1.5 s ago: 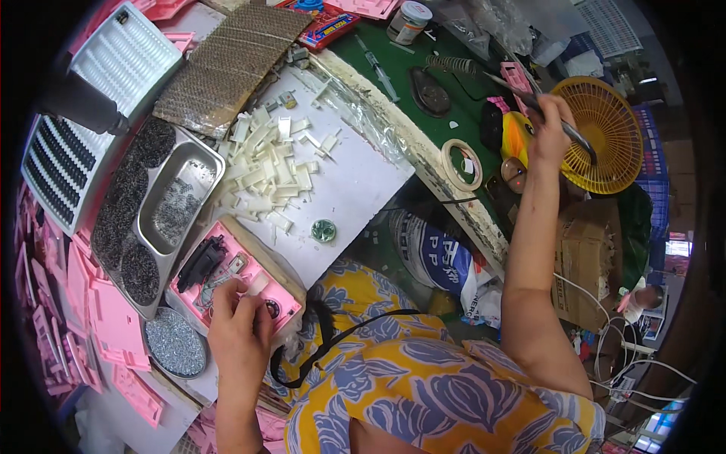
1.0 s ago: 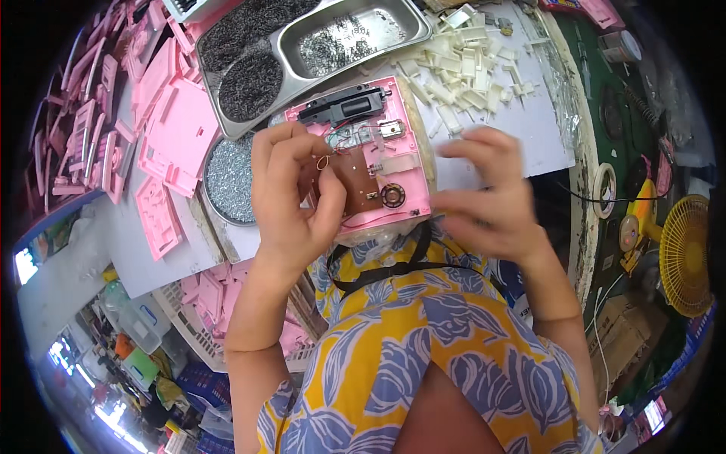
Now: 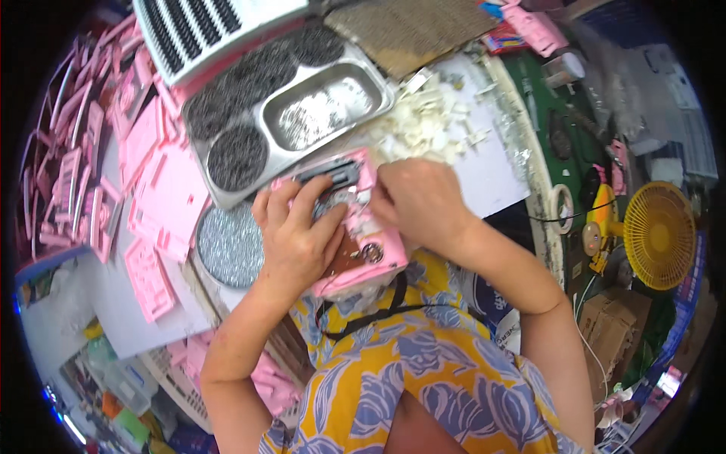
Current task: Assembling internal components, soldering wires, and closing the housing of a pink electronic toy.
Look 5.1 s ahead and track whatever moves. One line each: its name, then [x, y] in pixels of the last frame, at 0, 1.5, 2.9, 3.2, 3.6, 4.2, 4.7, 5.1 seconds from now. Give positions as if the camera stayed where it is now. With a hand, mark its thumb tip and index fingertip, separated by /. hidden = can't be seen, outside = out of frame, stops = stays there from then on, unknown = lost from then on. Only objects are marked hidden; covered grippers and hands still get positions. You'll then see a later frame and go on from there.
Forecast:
pink back cover: hidden [580, 35] [342, 213] [331, 225] stops
gray electric screwdriver: hidden hidden hidden hidden hidden [324, 30] [508, 203] [501, 177]
left hand: [334, 226]/[341, 211] [341, 265]/[349, 214] [335, 262]/[286, 213] [326, 282]/[282, 243] [298, 277]/[276, 248] [235, 239]/[227, 246] [338, 270]/[334, 264] [267, 244]/[255, 235]
right hand: [375, 196]/[388, 194] [632, 62]/[628, 43] [391, 245]/[385, 186] [386, 251]/[366, 197] [386, 226]/[373, 191] [220, 53]/[205, 39] [334, 326]/[331, 233] [344, 273]/[331, 202]

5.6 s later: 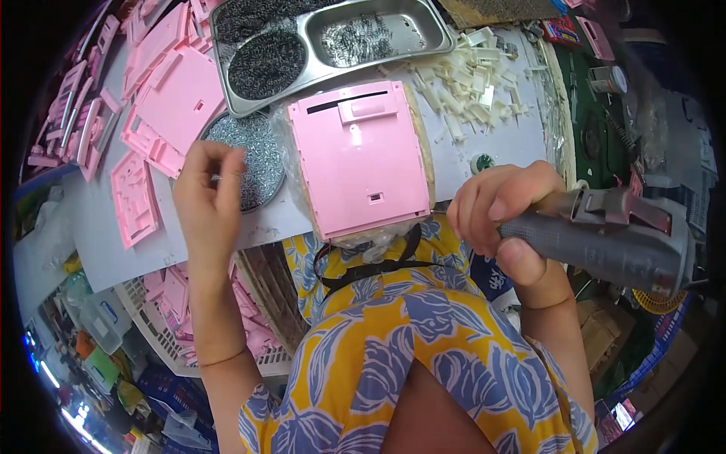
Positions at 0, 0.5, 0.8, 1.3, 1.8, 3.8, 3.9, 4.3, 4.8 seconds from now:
gray electric screwdriver: [584, 242] [567, 237] [597, 242] [584, 175] [565, 132] [600, 72] [580, 52] [516, 27] [396, 11]
left hand: [240, 156]/[236, 162] [402, 225]/[412, 190] [417, 225]/[423, 185] [259, 174]/[249, 166] [227, 147]/[219, 153] [289, 142]/[272, 122] [276, 152]/[261, 136] [239, 157]/[227, 168] [334, 173]/[327, 162]
right hand: [505, 255]/[503, 201] [489, 273]/[492, 223] [558, 298]/[553, 218] [554, 227]/[534, 140] [472, 143]/[469, 101] [533, 72]/[512, 20] [511, 55]/[495, 10] [408, 45]/[417, 29] [337, 86]/[355, 30]

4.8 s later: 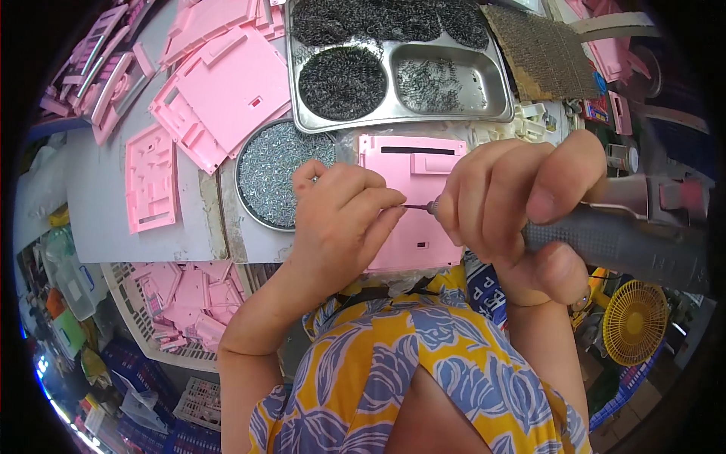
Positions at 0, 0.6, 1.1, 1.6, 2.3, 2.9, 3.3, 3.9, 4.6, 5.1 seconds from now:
pink toy housing with circuit board: [411, 208] [411, 208] [411, 208] [411, 208] [411, 208] [411, 208] [411, 208] [440, 225] hidden hidden
pink back cover: [413, 203] [413, 203] [413, 203] [413, 203] [413, 203] [413, 203] [413, 203] [442, 223] hidden hidden
gray electric screwdriver: [596, 229] [508, 94] [480, 110] [455, 200] [439, 188] [458, 335] [456, 369] [643, 337] [635, 183] [648, 117]
pink toy housing with circuit board: hidden hidden hidden hidden hidden hidden hidden hidden [100, 88] [83, 67]
left hand: [395, 213]/[396, 204] [307, 188]/[301, 181] [348, 182]/[339, 177] [358, 198]/[351, 186] [331, 190]/[328, 177] [361, 245]/[358, 209] [291, 244]/[257, 181] [439, 195]/[434, 169] [133, 217]/[123, 213] [69, 91]/[67, 95]
right hand: [561, 265]/[548, 185] [405, 113]/[409, 76] [400, 138]/[405, 88] [387, 221]/[400, 148] [349, 222]/[367, 177] [413, 343]/[416, 258] [370, 340]/[385, 318] [654, 379]/[664, 347] [601, 232]/[612, 103] [620, 174]/[670, 151]

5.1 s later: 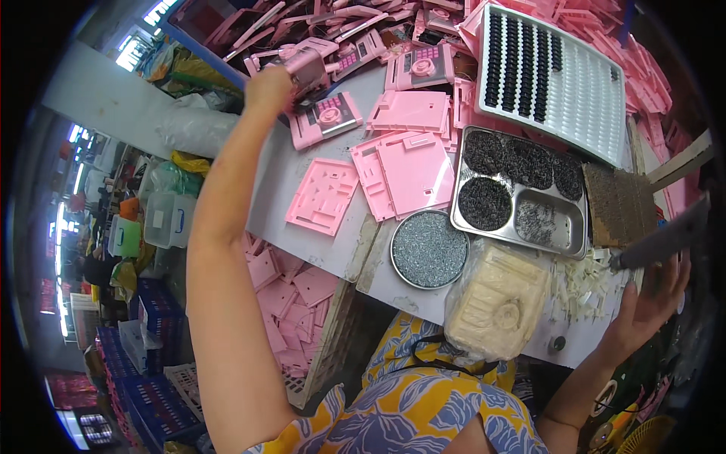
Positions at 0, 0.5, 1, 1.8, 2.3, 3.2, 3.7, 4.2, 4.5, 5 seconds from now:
pink toy housing with circuit board: [302, 73] [499, 210] [503, 293] stops
left hand: [284, 81]/[279, 81] [449, 250]/[453, 221] [465, 341]/[472, 334] [506, 351]/[519, 331] [467, 358]/[480, 351] [429, 363]/[434, 355] [452, 340]/[469, 332] [449, 340]/[477, 325] stops
right hand: [637, 287]/[681, 266] [522, 263]/[502, 227] [532, 295]/[544, 300] [544, 328]/[544, 330] [490, 363]/[497, 341] [458, 341]/[466, 334] [537, 328]/[544, 318] [500, 338]/[504, 319] [499, 338]/[504, 319] [617, 199]/[616, 193]

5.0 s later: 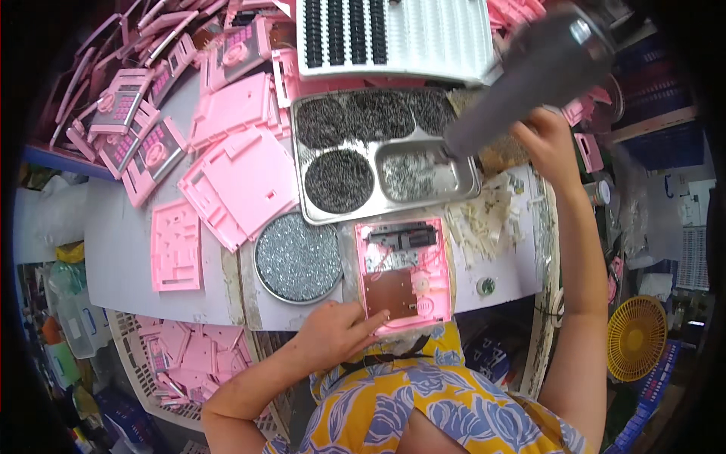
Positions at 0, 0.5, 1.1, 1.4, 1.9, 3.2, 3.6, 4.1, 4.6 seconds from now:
small round black speaker: hidden hidden [455, 278] [423, 306] stops
white plastic latch: hidden hidden hidden hidden hidden [485, 248] [503, 254] [471, 263] [475, 277]
left hand: [372, 341]/[387, 316] [371, 345]/[386, 320] [366, 338]/[384, 313] [367, 337]/[383, 313] [365, 339]/[382, 314] [414, 177]/[417, 171] [428, 159]/[429, 148] [422, 262]/[430, 245] [421, 296]/[419, 285]
right hand: [501, 119]/[496, 112] [393, 1]/outside [472, 266]/[471, 252] [431, 310]/[434, 303] [429, 318]/[433, 311] [482, 253]/[486, 240] [497, 261]/[500, 245] [471, 275]/[478, 260] [474, 289]/[476, 274]

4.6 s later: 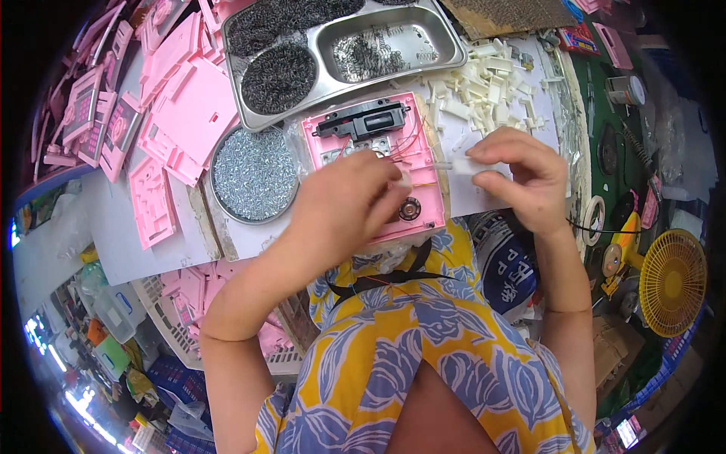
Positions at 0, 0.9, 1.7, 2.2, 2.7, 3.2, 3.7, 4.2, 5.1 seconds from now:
white plastic latch: [467, 166] [426, 166] [423, 172] [422, 176] [422, 176] [422, 176] [422, 176] [422, 176] hidden
small silver motor: hidden hidden hidden hidden [533, 66] [487, 175] [546, 150] [514, 174] [459, 213]
left hand: [402, 196]/[399, 181] [410, 242]/[418, 220] [398, 243]/[407, 209] [401, 213]/[411, 183] [421, 203]/[420, 180] [483, 186]/[476, 167] [482, 22]/[489, 15] [503, 20]/[505, 11] [430, 232]/[429, 192]
right hand: [472, 184]/[471, 162] [451, 176]/[447, 163] [429, 197]/[420, 183] [517, 128]/[511, 114] [524, 73]/[535, 61] [508, 182]/[503, 173] [549, 176]/[550, 164] [516, 194]/[513, 162] [464, 232]/[454, 180]

